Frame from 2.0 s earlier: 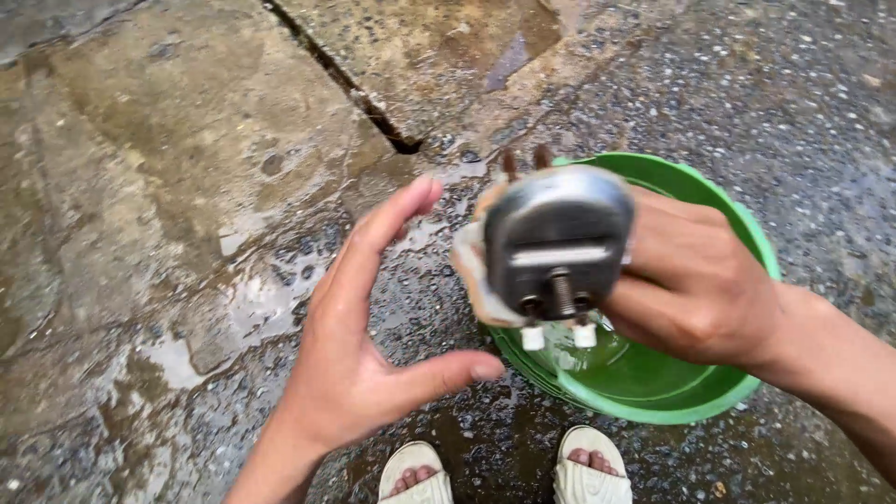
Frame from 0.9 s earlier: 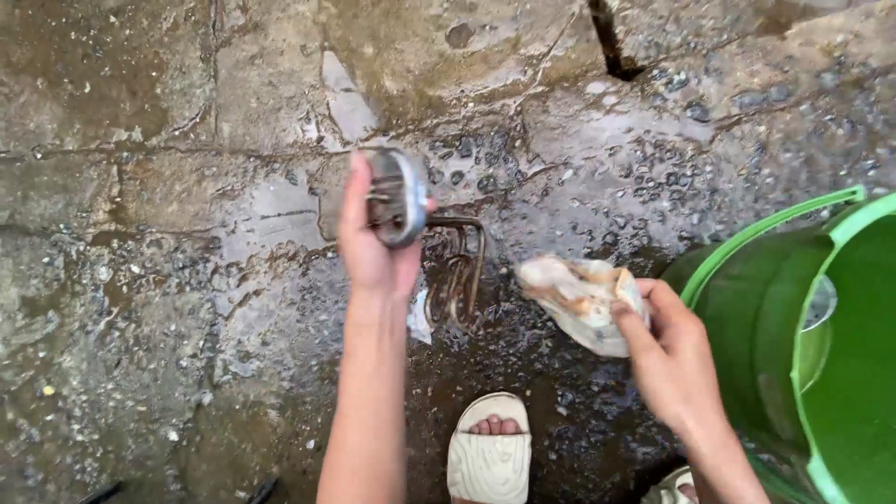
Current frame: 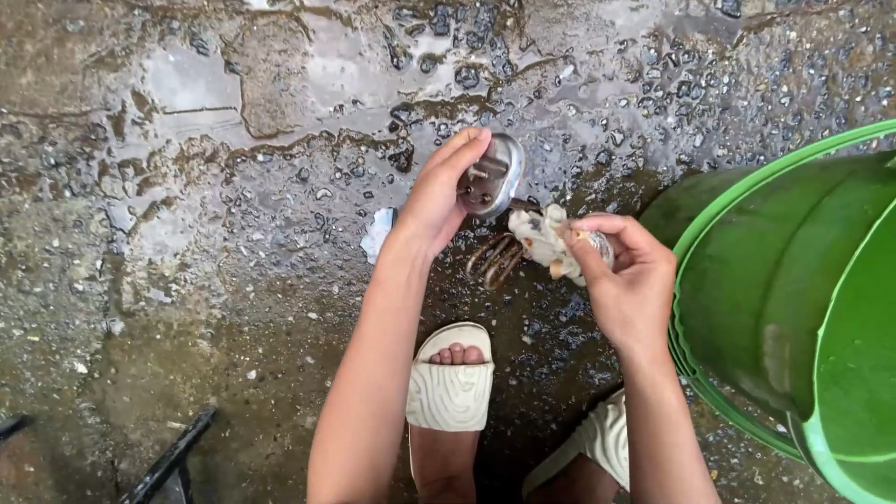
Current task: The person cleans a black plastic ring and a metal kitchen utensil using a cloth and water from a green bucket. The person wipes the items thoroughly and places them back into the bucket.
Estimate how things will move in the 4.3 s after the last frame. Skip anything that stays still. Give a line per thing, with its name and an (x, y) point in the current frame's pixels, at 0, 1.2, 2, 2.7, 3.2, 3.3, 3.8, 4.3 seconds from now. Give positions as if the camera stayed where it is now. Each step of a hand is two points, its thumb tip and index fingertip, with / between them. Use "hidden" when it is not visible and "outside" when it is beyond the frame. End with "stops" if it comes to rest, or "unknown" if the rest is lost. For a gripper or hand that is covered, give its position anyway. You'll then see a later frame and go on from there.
metal heating element with oval flange: (493, 203) (496, 196) (474, 206) (430, 203) (428, 205) (428, 205) (441, 197) (471, 196)
stained white cloth: (557, 241) (504, 230) (521, 235) (500, 225) (506, 224) (507, 222) (504, 226) (522, 219)
left hand: (486, 137)/(492, 152) (493, 128)/(505, 135) (460, 144)/(467, 150) (400, 134)/(416, 141) (394, 139)/(412, 140) (393, 137)/(414, 140) (416, 126)/(433, 129) (452, 132)/(461, 141)
right hand: (567, 236)/(578, 223) (506, 194)/(506, 189) (518, 223)/(538, 234) (524, 176)/(632, 119) (555, 161)/(618, 122) (573, 165)/(621, 125) (553, 188)/(573, 195) (531, 219)/(537, 201)

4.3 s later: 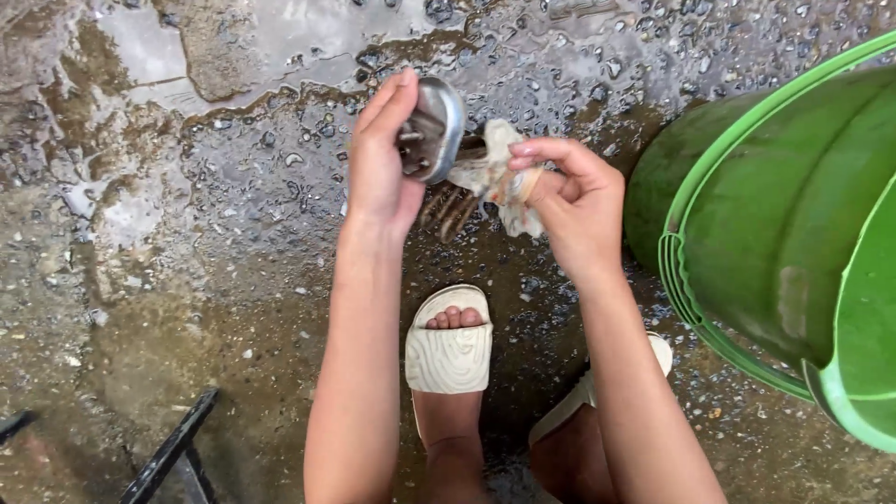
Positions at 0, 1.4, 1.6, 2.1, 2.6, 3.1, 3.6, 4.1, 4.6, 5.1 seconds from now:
metal heating element with oval flange: (445, 154) (453, 122) (459, 121) (459, 121) (469, 119) (529, 153) (343, 111) (492, 169) (516, 190) (502, 203)
stained white cloth: (504, 175) (546, 150) (538, 140) (547, 131) (555, 155) (564, 213) (512, 226) (515, 214) (537, 193) (538, 209)
left hand: (416, 79)/(428, 90) (381, 89)/(413, 74) (384, 88)/(422, 81) (379, 96)/(419, 85) (396, 81)/(430, 59) (500, 99)/(501, 113) outside (502, 96)/(477, 121) (516, 126)/(513, 157) (541, 148)/(512, 110)
right hand: (514, 175)/(519, 153) (452, 206)/(472, 212) (472, 172)/(485, 201) (483, 166)/(492, 186) (467, 218)/(489, 221) (611, 173)/(606, 171) (576, 217)/(552, 226) (528, 203)/(582, 117) (543, 146)/(548, 119) (559, 154)/(548, 123)

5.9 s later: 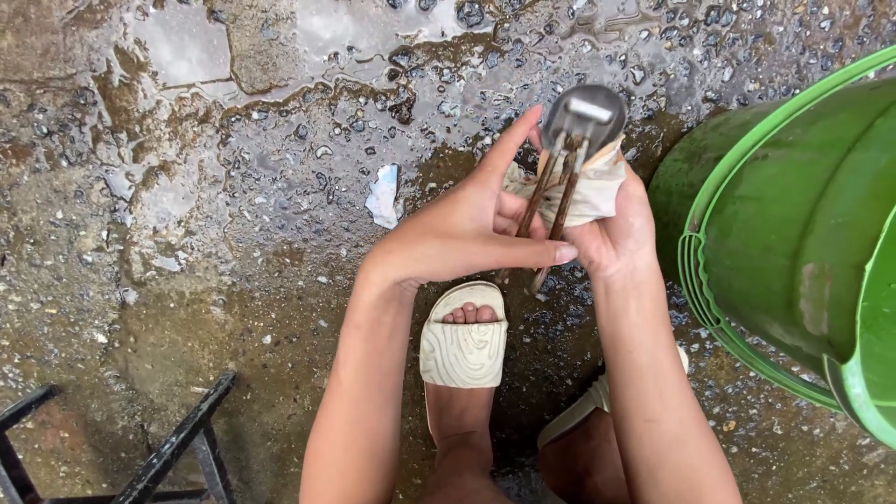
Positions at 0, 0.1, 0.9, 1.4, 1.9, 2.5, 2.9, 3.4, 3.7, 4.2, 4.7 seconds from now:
metal heating element with oval flange: (557, 182) (566, 169) (529, 162) (540, 160) (531, 155) (534, 153) (530, 153) (519, 153) (505, 144) (532, 144) (521, 170)
stained white cloth: (585, 189) (594, 183) (562, 152) (562, 157) (565, 165) (570, 161) (565, 161) (552, 171) (538, 186) (578, 168) (541, 161)
left hand: (560, 258)/(538, 108) (576, 258)/(567, 103) (533, 201)/(534, 140) (544, 206)/(543, 158) (543, 219)/(557, 168) (544, 216)/(551, 173) (542, 219)/(548, 171) (528, 191)/(512, 149) (520, 163)/(494, 133) (511, 205)/(535, 178) (477, 227)/(528, 213)
right hand: (599, 135)/(570, 118) (611, 128)/(565, 122) (566, 100)/(572, 129) (568, 116)/(565, 126) (563, 118)/(570, 145) (577, 118)/(577, 140) (573, 113)/(580, 151) (558, 135)/(551, 97) (550, 138)/(575, 100) (622, 114)/(624, 110) (532, 95)/(564, 107)

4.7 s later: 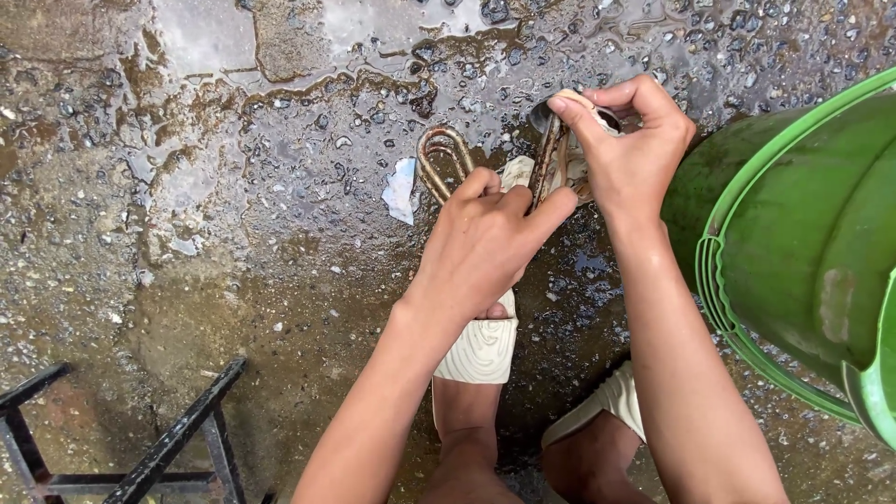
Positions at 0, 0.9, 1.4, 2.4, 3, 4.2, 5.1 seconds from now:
metal heating element with oval flange: (543, 165) (476, 113) (427, 131) (485, 116) (493, 114) (472, 132) (571, 194)
stained white cloth: (563, 157) (531, 191) (564, 194) (572, 170) (539, 176) hidden (766, 183)
left hand: (497, 220)/(549, 207) (505, 166)/(475, 112) (420, 111)/(426, 82) (484, 113)/(494, 110) (448, 108)/(484, 112) (430, 201)/(441, 161) (506, 215)/(539, 188)
right hand: (556, 91)/(589, 103) (545, 161)/(532, 157) (687, 153)/(664, 155) (622, 92)/(600, 123) (513, 166)/(543, 104) unknown

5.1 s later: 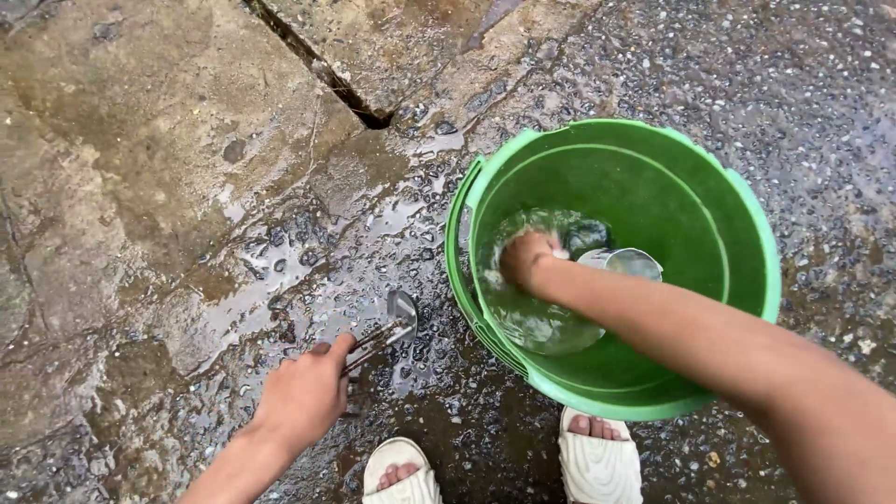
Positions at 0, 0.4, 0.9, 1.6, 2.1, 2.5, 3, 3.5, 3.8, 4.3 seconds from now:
metal heating element with oval flange: (375, 340) (385, 307) (375, 243) (490, 217) (509, 190) (505, 243) (501, 262) (501, 262) (491, 268) (487, 273)
stained white cloth: (549, 249) (524, 263) (640, 159) (543, 150) (559, 187) (520, 212) (551, 195) (590, 170) (593, 183) (588, 231)
left hand: (329, 379)/(350, 348) (358, 331)/(361, 318) (331, 211)/(323, 240) (430, 185)/(423, 237) (505, 169)/(480, 237) (490, 238)/(479, 277) (431, 319)/(487, 283) (462, 316)/(478, 312) (455, 309)/(476, 305) (402, 301)/(446, 282)
right hand: (524, 273)/(534, 266) (540, 268)/(557, 262) (698, 157)/(600, 139) (528, 145)/(530, 144) (541, 207)/(539, 206) (525, 216)/(515, 193) (557, 158)/(548, 161) (591, 129)/(557, 145) (548, 221)/(546, 198) (519, 208)/(555, 237)

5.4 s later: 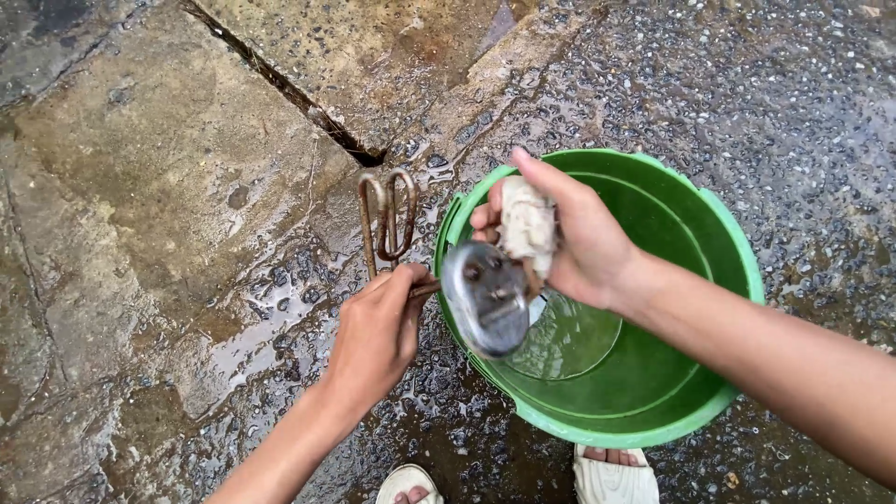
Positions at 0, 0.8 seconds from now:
metal heating element with oval flange: (431, 284) (372, 257)
stained white cloth: (526, 227) (567, 359)
left hand: (405, 303)/(433, 282) (404, 311)/(400, 289)
right hand: (516, 158)/(495, 208) (525, 316)/(538, 325)

